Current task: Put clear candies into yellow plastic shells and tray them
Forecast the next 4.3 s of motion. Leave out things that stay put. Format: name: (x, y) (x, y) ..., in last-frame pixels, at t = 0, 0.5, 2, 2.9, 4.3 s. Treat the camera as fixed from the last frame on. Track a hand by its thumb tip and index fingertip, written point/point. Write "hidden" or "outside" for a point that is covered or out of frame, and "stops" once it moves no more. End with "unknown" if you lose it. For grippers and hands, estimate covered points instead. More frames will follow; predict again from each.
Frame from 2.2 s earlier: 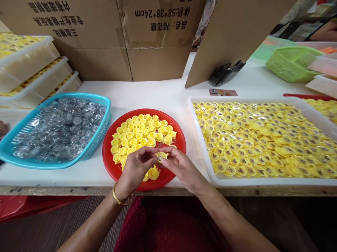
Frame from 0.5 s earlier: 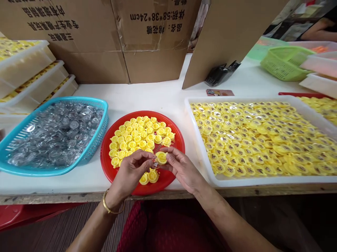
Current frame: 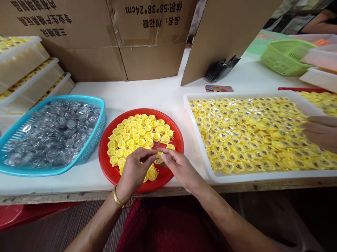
left hand: (156, 156)/(158, 153) (156, 155)/(159, 153) (167, 159)/(163, 151) (158, 161)/(156, 154) (139, 158)/(142, 155)
right hand: (160, 155)/(156, 149) (157, 159)/(155, 148) (168, 154)/(165, 147) (252, 117)/(253, 118) (165, 141)/(163, 135)

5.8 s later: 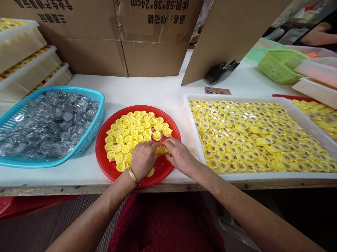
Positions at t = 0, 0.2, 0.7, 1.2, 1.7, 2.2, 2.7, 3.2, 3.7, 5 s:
yellow plastic shell: (162, 150) (163, 149) (166, 149) (164, 150) (159, 151) (157, 153) (161, 156) (156, 155) (163, 158) (163, 156)
left hand: (160, 152)/(158, 148) (160, 152)/(161, 147) (160, 152)/(161, 151) (155, 152)/(158, 148) (153, 153)/(156, 154) (153, 155)/(155, 155) (84, 131)/(84, 130) (78, 125)/(84, 128) (155, 155)/(163, 148) (154, 146)/(153, 150)
right hand: (168, 153)/(161, 147) (167, 152)/(161, 146) (166, 151)/(163, 145) (161, 153)/(165, 146) (159, 158)/(157, 147) (162, 151)/(157, 144) (161, 155)/(159, 148) (158, 153)/(155, 151) (161, 150)/(158, 153) (165, 151)/(159, 148)

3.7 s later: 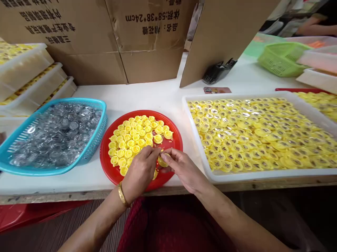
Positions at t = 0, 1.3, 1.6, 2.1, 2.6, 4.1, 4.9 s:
yellow plastic shell: (163, 160) (164, 159) (163, 157) (163, 152) (164, 151) (166, 152) (213, 137)
clear round candy: hidden (156, 152) (155, 152) (162, 150) (164, 150) (166, 151) (214, 135)
left hand: (156, 158)/(163, 150) (154, 149)/(154, 153) (154, 148)/(153, 152) (162, 144)/(158, 148) (165, 145)/(161, 147) (168, 147)/(168, 144) (172, 145)/(166, 141)
right hand: (160, 153)/(159, 156) (165, 153)/(159, 150) (165, 150)/(159, 150) (166, 143)/(160, 149) (167, 141)/(161, 151) (166, 145)/(159, 142) (219, 133)/(213, 130)

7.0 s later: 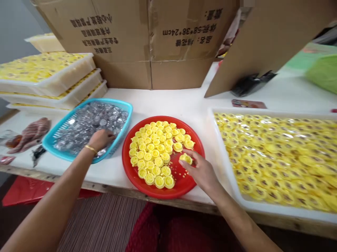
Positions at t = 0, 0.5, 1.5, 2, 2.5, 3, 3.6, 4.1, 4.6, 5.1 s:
clear round candy: hidden hidden hidden hidden (176, 159) (178, 161) (184, 161) (185, 158) stops
left hand: (116, 137)/(115, 141) (154, 151)/(155, 159) (174, 163)/(175, 166) (175, 162)/(174, 166) (177, 161)/(177, 160) (178, 162)/(179, 159) (189, 163)/(180, 160) (190, 161)/(181, 161) (188, 161)/(182, 162) (184, 162)/(182, 162)
right hand: (181, 159)/(182, 151) (185, 155)/(182, 156) (184, 156)/(181, 155) (182, 158)/(179, 156) (182, 157)/(181, 159) (191, 151)/(185, 152) (191, 153)/(183, 153) (183, 160)/(179, 150) stops

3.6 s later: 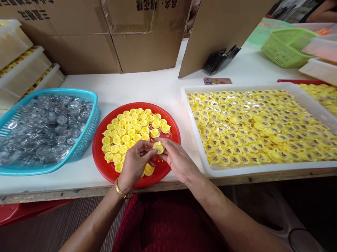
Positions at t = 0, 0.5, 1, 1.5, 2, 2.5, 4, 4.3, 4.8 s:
yellow plastic shell: (158, 148) (159, 146) (159, 146) (157, 145) (158, 147) (159, 147) (157, 152) (157, 152) (158, 155)
left hand: (161, 149)/(153, 148) (161, 147)/(154, 148) (160, 147)/(155, 150) (156, 149)/(154, 149) (154, 150)/(154, 151) (157, 148)/(155, 150) (153, 152)/(154, 155) (153, 151)/(154, 152) (154, 154)/(155, 157)
right hand: (162, 139)/(156, 139) (156, 147)/(153, 137) (157, 147)/(154, 139) (155, 148)/(152, 139) (156, 150)/(152, 141) (157, 150)/(153, 139) (153, 155)/(149, 140) (153, 156)/(150, 141) (152, 159)/(148, 143)

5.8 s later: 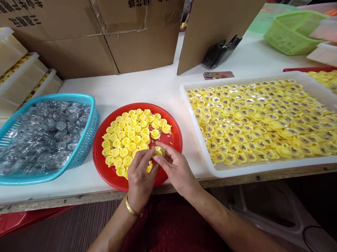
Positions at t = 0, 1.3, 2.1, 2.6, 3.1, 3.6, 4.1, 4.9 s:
yellow plastic shell: (159, 152) (159, 150) (155, 151) (154, 150) (151, 147) (152, 147) (151, 147) (154, 146)
clear round candy: (158, 151) (159, 149) (154, 150) (134, 145) (150, 148) (152, 147) (151, 147) (154, 145)
left hand: (157, 160)/(157, 148) (158, 155)/(156, 144) (157, 156)/(155, 144) (138, 153)/(134, 138) (154, 154)/(147, 150) (157, 151)/(150, 145) (156, 150)/(150, 144) (156, 149)/(154, 144)
right hand: (154, 155)/(154, 142) (160, 152)/(157, 143) (158, 146)/(155, 141) (158, 143)/(156, 140) (155, 142)/(156, 138) (157, 142)/(161, 144) (158, 143)/(162, 145) (153, 142)/(160, 142)

